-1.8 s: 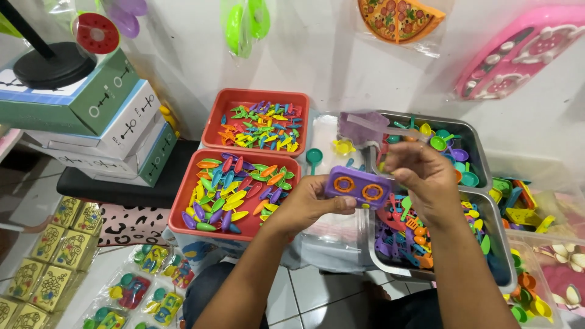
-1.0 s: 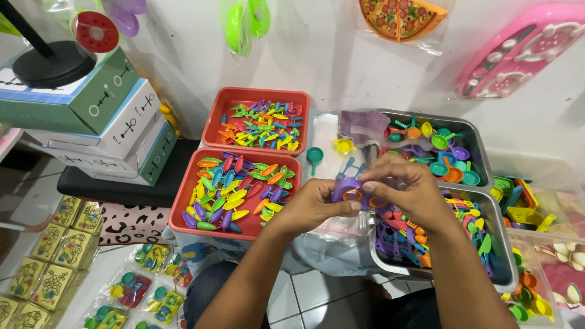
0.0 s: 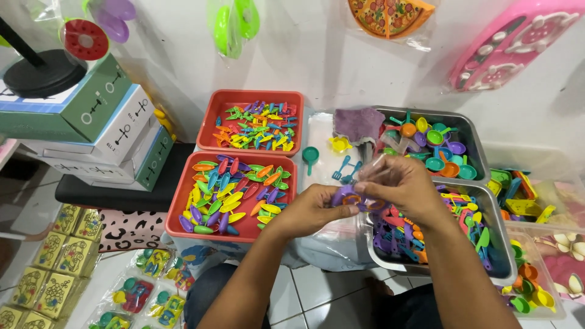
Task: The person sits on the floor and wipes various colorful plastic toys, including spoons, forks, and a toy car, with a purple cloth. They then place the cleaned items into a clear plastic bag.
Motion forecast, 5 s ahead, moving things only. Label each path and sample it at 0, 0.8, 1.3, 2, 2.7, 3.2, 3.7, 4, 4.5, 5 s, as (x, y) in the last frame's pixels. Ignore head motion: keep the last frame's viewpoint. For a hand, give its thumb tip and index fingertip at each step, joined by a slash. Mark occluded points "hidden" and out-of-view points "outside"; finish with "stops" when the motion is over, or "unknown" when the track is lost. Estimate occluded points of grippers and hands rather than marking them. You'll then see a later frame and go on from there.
purple toy stove: (358, 198) (345, 188) (346, 190) (351, 188) (350, 189) (349, 184) (339, 192) (330, 230) (323, 240) (324, 238)
clear plastic bag: (377, 169) (358, 150) (355, 152) (359, 150) (358, 152) (353, 153) (337, 173) (330, 183) (327, 184) (323, 183)
left hand: (347, 213)/(353, 207) (335, 174)/(345, 169) (334, 178)/(343, 167) (345, 202)/(346, 183) (339, 181)/(342, 179) (340, 180)/(344, 173) (325, 167)/(334, 161) (323, 165)/(324, 141) (322, 166)/(326, 155) (319, 163)/(324, 152)
right hand: (359, 190)/(365, 180) (364, 186)/(363, 171) (370, 185)/(369, 157) (376, 174)/(376, 170) (371, 182)/(370, 170) (354, 196)/(349, 163) (354, 216)/(347, 177) (352, 226)/(342, 212) (371, 161)/(370, 152) (355, 180)/(357, 167)

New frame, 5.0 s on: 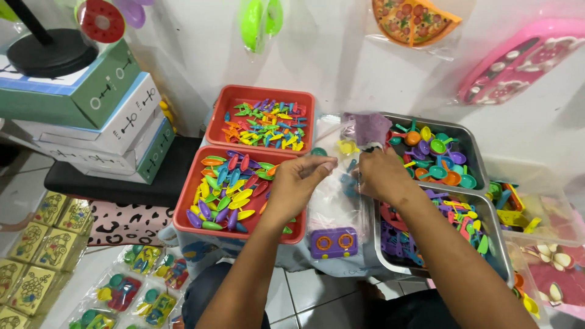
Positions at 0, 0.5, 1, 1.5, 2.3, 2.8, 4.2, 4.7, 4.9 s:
purple toy stove: (334, 242) (335, 242) (334, 244) (335, 244) (321, 236) (311, 231) (337, 234) (343, 245) (351, 249)
clear plastic bag: (335, 187) (336, 189) (336, 187) (337, 187) (323, 189) (317, 184) (335, 185) (345, 194) (350, 203)
blue toy utensil set: (350, 174) (350, 174) (350, 174) (350, 174) hidden hidden hidden (400, 138) (390, 188)
left hand: (332, 166)/(337, 156) (333, 168)/(338, 159) (332, 167)/(339, 158) (334, 169)/(340, 161) (315, 162)/(322, 158) (304, 156)/(317, 155) (323, 159)/(329, 149) (333, 160)/(337, 152) (353, 180)/(359, 183)
right hand: (360, 186)/(362, 173) (347, 175)/(346, 169) (370, 172)/(366, 159) (361, 163)/(370, 154) (379, 174)/(389, 166) (380, 157)/(392, 156) (357, 161)/(359, 156) (417, 141)/(424, 130) (401, 184)/(408, 168)

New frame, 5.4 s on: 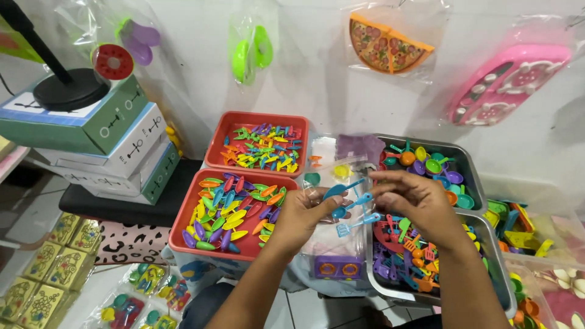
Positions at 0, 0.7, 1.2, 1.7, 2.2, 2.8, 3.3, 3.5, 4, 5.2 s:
purple toy stove: (338, 268) (331, 264) (334, 265) (333, 268) (332, 269) (333, 270) (333, 270) (334, 270) (334, 268) (341, 249)
clear plastic bag: (338, 224) (340, 222) (344, 231) (343, 235) (342, 234) (344, 240) (345, 238) (345, 238) (346, 226) (363, 200)
blue toy utensil set: (351, 207) (402, 177) (383, 186) (369, 201) (357, 216) (375, 190) (380, 190) (370, 205) (356, 208) (367, 198)
left hand: (342, 200)/(343, 197) (348, 209)/(353, 203) (359, 226)/(365, 214) (359, 228)/(363, 217) (357, 224)/(360, 224) (358, 235)/(366, 221) (359, 239)/(368, 222) (358, 231)/(362, 224) (352, 218)/(358, 212) (357, 229)/(359, 220)
right hand: (381, 198)/(372, 174) (433, 181)/(439, 167) (403, 194)/(413, 178) (385, 205)/(384, 182) (368, 213)/(359, 201) (391, 183)/(396, 173) (395, 188)/(400, 178) (385, 200)/(384, 191) (379, 206)/(373, 163) (378, 198)/(379, 192)

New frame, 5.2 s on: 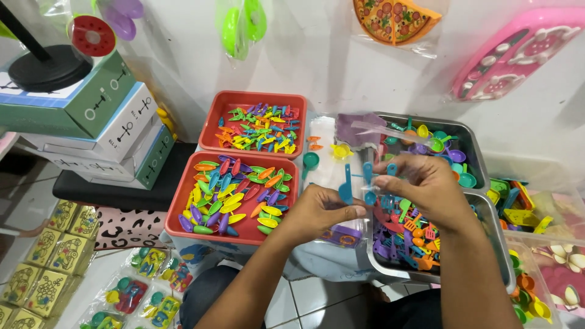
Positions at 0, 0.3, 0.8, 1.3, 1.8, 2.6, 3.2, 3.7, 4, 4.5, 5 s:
purple toy stove: (340, 236) (343, 225) (345, 227) (345, 228) (347, 235) (353, 248) (358, 234) (359, 223) (359, 221) (356, 216) (357, 209)
clear plastic bag: (364, 185) (365, 178) (363, 179) (363, 179) (369, 175) (374, 181) (383, 172) (387, 169) (394, 165) (391, 151) (387, 149)
left hand: (358, 215)/(359, 205) (356, 200)/(361, 192) (358, 212)/(359, 197) (360, 215)/(361, 197) (359, 224)/(370, 208) (353, 239)/(371, 210) (355, 240)/(368, 210) (354, 233)/(360, 216) (354, 237)/(361, 223) (351, 234)/(358, 213) (353, 229)/(359, 205)
right hand: (380, 182)/(381, 176) (380, 175)/(379, 163) (384, 174)/(388, 160) (379, 181)/(378, 159) (392, 166)/(394, 149) (400, 160)/(396, 149) (389, 173)/(389, 161) (372, 186)/(376, 186) (371, 189)/(373, 184) (403, 164)/(394, 155) (383, 183)/(381, 165)

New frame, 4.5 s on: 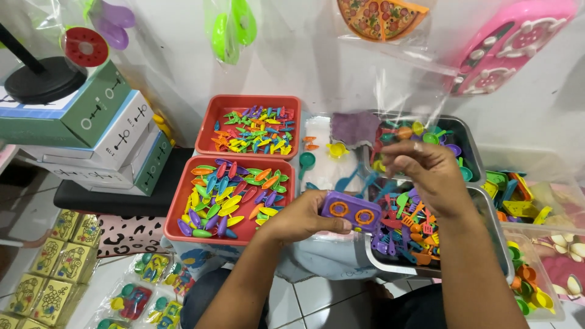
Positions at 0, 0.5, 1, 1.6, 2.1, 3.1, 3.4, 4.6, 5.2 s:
purple toy stove: (352, 213) (353, 205) (341, 190) (324, 221) (322, 219) (317, 218) (318, 218) (337, 227) (355, 234)
clear plastic bag: (384, 146) (380, 144) (355, 143) (319, 173) (322, 170) (319, 168) (320, 167) (344, 195) (366, 210)
blue toy utensil set: (367, 186) (356, 187) (345, 173) (321, 207) (320, 208) (316, 206) (317, 207) hidden hidden
pair of blue oval toy pieces: (312, 188) (312, 188) (312, 188) (312, 188) (312, 188) hidden hidden (377, 170) (408, 195)
left hand: (347, 230)/(354, 209) (349, 225)/(355, 202) (343, 206)/(342, 168) (307, 157)/(317, 143) (311, 160)/(320, 148) (310, 157)/(318, 146) (310, 159)/(318, 148) (352, 201)/(356, 186) (361, 224)/(370, 210)
right hand: (396, 159)/(387, 151) (377, 178)/(374, 161) (362, 201)/(360, 174) (343, 215)/(336, 192) (313, 173)/(320, 164) (303, 202)/(311, 176) (315, 192)/(313, 175) (392, 179)/(396, 159) (424, 199)/(430, 181)

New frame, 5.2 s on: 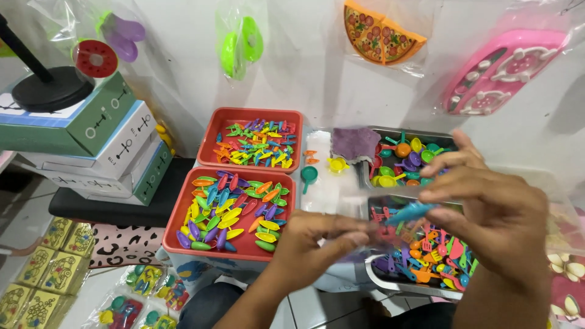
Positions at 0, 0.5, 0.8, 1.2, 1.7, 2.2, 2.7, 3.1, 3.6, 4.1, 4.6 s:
purple toy stove: (356, 250) (325, 270) (326, 268) (326, 267) (326, 265) (330, 261) (333, 256) (338, 233) (343, 220) (343, 226) (342, 220)
clear plastic bag: (367, 227) (335, 228) (333, 221) (332, 218) (333, 216) (336, 209) (341, 198) (338, 190) (344, 183) (350, 170) (346, 170)
blue toy utensil set: hidden (326, 256) (328, 255) (328, 253) (328, 253) (331, 249) (334, 242) hidden hidden hidden hidden
pair of blue oval toy pieces: (409, 214) (370, 166) (358, 167) (346, 184) (341, 186) (344, 187) (336, 194) (342, 197) (343, 190) (337, 195) (338, 201)
left hand: (363, 240)/(371, 227) (339, 203)/(344, 196) (344, 206)/(349, 198) (345, 205)/(347, 199) (341, 200)/(344, 194) (347, 224)/(351, 215) (347, 219)/(349, 208) (345, 221)/(349, 213) (347, 228)/(351, 212) (344, 218)/(352, 209) (343, 221)/(350, 211)
right hand: (423, 218)/(429, 201) (384, 171)/(384, 161) (369, 168)/(370, 160) (358, 179)/(355, 171) (349, 194)/(347, 170) (357, 177)/(356, 161) (349, 184)/(344, 177) (359, 175)/(356, 166) (351, 185)/(348, 178) (350, 184)/(343, 174) (355, 178)/(350, 168)

